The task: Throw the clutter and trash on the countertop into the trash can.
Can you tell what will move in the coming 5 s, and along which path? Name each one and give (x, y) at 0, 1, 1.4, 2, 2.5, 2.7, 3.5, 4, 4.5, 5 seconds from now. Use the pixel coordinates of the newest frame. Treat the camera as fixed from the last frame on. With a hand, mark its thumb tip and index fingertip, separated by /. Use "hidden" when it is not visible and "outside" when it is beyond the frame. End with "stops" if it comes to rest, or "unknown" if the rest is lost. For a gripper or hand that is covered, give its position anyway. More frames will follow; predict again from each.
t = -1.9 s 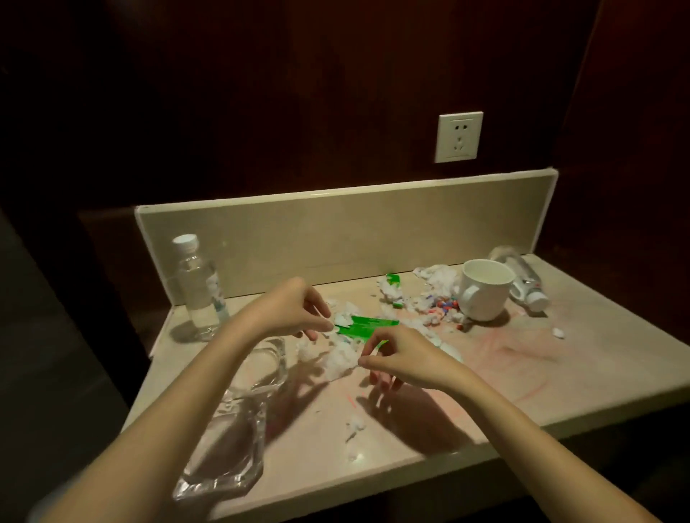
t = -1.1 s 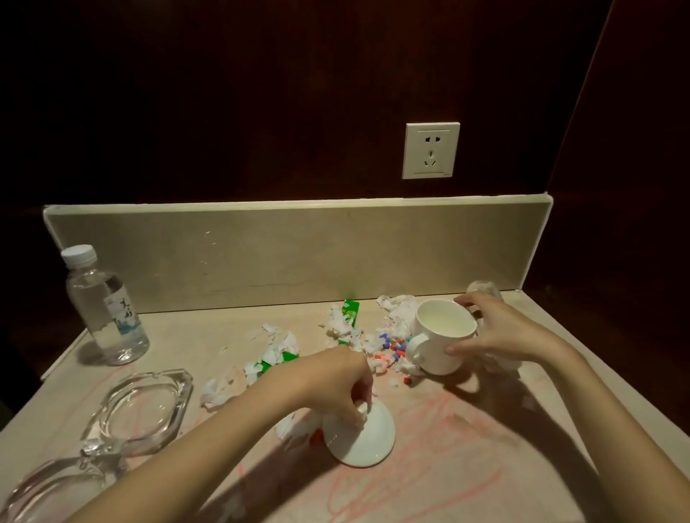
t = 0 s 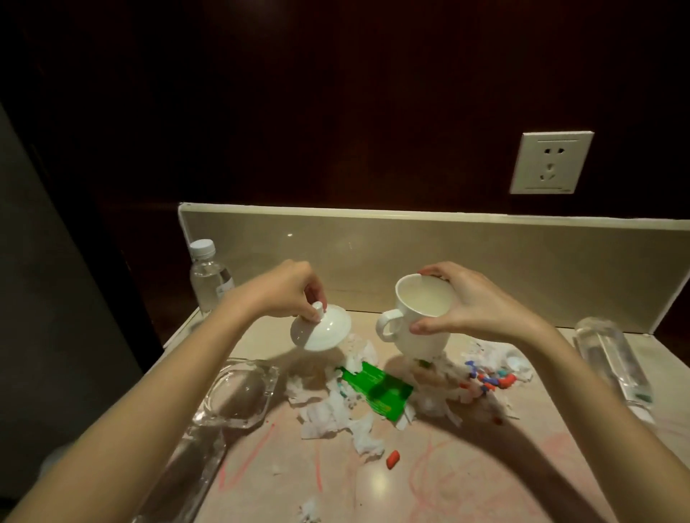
white ceramic mug: (422, 316) (310, 302) stops
white ceramic mug lid: (321, 328) (272, 338) (266, 336) stops
clear water bottle with white cap: (615, 367) (615, 367) (615, 367) (615, 367) (600, 369) (594, 367) (569, 335) (472, 294) (367, 289) (177, 309)
left hand: (316, 315)/(322, 308) (258, 312)/(266, 307) (271, 306)/(268, 294) (447, 332)/(448, 325) (552, 367)/(557, 360) (543, 369)/(548, 363) (587, 366)/(572, 315) (481, 310)/(472, 281) (370, 313)/(367, 279) (177, 340)/(177, 302)
right hand: (402, 321)/(411, 264) (291, 301)/(323, 274) (307, 306)/(336, 275) (461, 338)/(467, 321) (600, 376)/(621, 351) (586, 388)/(627, 354) (579, 299)/(607, 275) (482, 297)/(482, 282) (370, 300)/(373, 278) (170, 328)/(170, 301)

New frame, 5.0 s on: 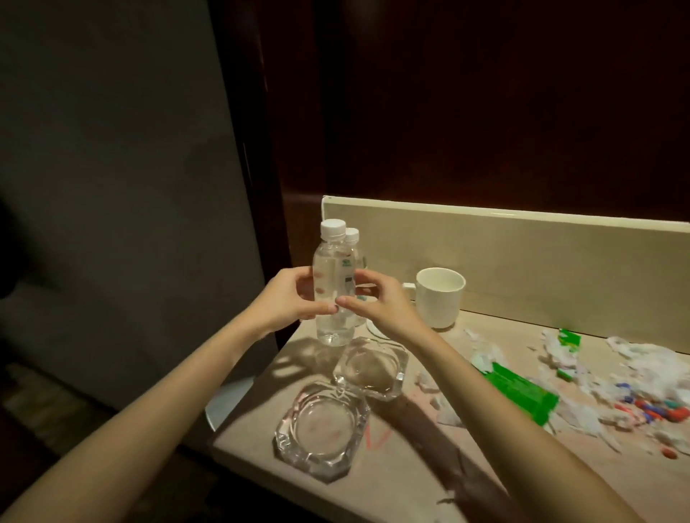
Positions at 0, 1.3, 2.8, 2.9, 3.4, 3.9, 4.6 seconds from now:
clear water bottle with white cap: (334, 285) (318, 312) stops
green wrapper with bits of tissue: (522, 393) (522, 393) (537, 353) (531, 354) (502, 394) outside outside
left hand: (337, 310)/(338, 278) (475, 346)/(478, 330) (526, 345)/(527, 339) (523, 346)/(524, 341) (497, 384)/(497, 376) outside outside
right hand: (334, 300)/(335, 276) (487, 342)/(492, 339) (536, 348)/(536, 352) (533, 350)/(534, 353) (510, 387)/(502, 382) outside outside

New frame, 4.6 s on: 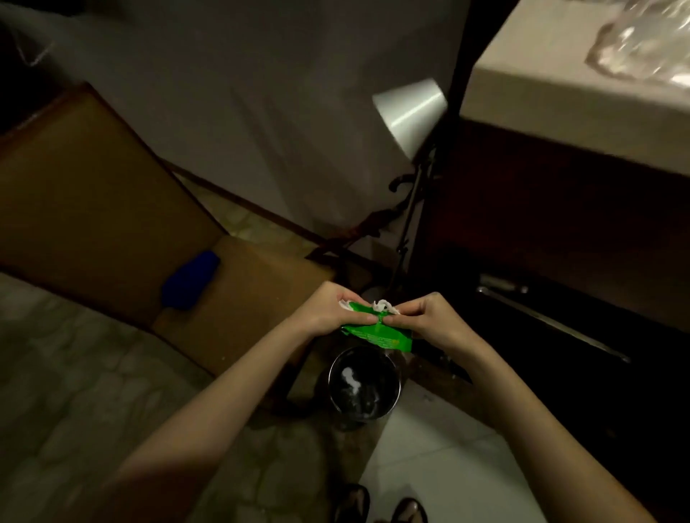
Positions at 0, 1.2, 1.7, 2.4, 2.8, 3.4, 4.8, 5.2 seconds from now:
green wrapper with bits of tissue: (378, 329) hidden (356, 392) hidden hidden hidden hidden hidden
left hand: (372, 324)/(370, 313) (361, 380)/(355, 362) (363, 356)/(367, 337) (551, 228)/(581, 187) outside outside outside outside
right hand: (383, 324)/(377, 319) (371, 379)/(373, 371) (382, 348)/(384, 335) (670, 273)/(643, 218) outside outside outside outside

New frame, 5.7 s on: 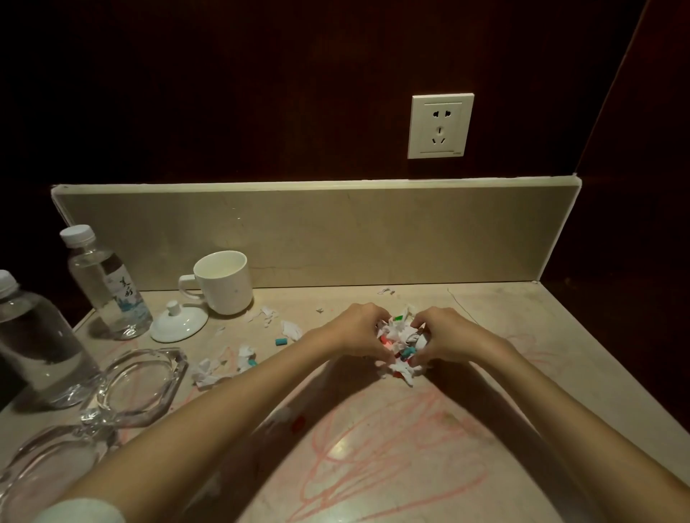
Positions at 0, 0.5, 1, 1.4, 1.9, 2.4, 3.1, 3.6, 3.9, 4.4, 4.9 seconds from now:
bunch of paper scraps with green and colored bits: (400, 340) (397, 337) (391, 335) (379, 323) (351, 314) (328, 326) (235, 436) outside outside outside outside
left hand: (395, 357)/(388, 326) (403, 353)/(395, 320) (386, 338)/(382, 331) (382, 331)/(378, 325) (359, 318)/(351, 321) (344, 327)/(320, 337) (256, 421)/(232, 429) outside outside outside outside
right hand: (408, 362)/(410, 327) (394, 348)/(407, 347) (391, 358)/(403, 347) (391, 327)/(392, 333) (365, 314)/(365, 322) (341, 320)/(342, 316) (259, 417)/(257, 425) outside outside outside outside

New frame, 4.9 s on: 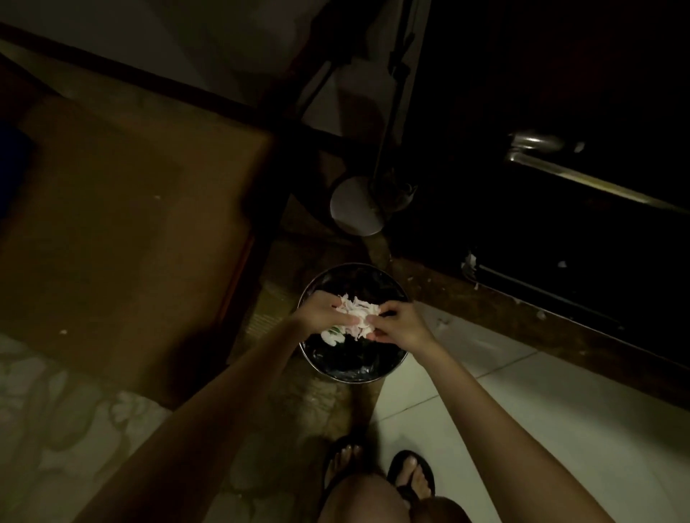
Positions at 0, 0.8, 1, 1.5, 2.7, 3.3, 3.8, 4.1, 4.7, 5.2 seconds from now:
bunch of paper scraps with green and colored bits: (351, 318) (332, 376) (332, 376) hidden hidden hidden hidden hidden hidden hidden
left hand: (355, 324)/(348, 320) (345, 326)/(347, 282) unknown
right hand: (366, 323)/(374, 317) (371, 314)/(378, 281) unknown

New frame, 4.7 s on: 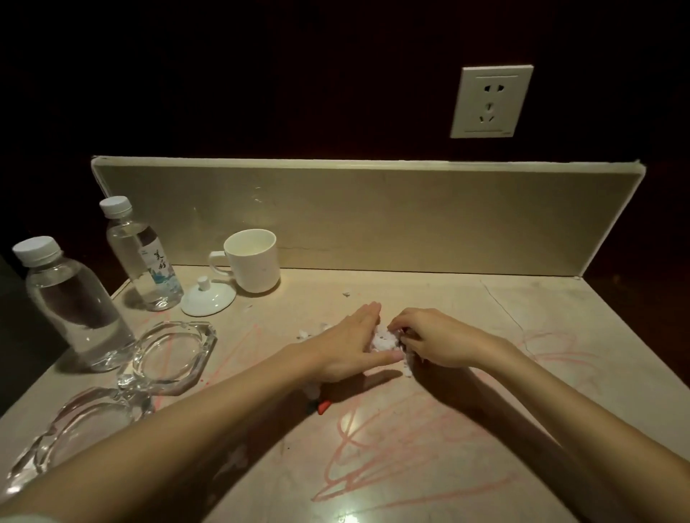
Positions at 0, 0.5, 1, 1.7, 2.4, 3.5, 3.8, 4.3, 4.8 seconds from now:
pile of torn tissue and crayon pieces: (372, 347) (401, 352) (412, 359) (314, 355) (387, 364) (370, 365) (370, 365) (375, 364) (380, 360)
left hand: (407, 353)/(384, 308) (438, 333)/(415, 322) (440, 364)/(415, 326) (274, 360)/(258, 304) (396, 358)/(383, 314) (230, 462)/(248, 396) (258, 443)/(250, 403) (344, 388)/(366, 314) (379, 362)/(379, 328)
right hand: (398, 329)/(386, 325) (493, 329)/(479, 319) (493, 344)/(500, 347) (321, 345)/(329, 315) (457, 342)/(464, 320) (358, 313)/(362, 292) (365, 322)/(368, 303) (406, 376)/(404, 317) (388, 371)/(383, 335)

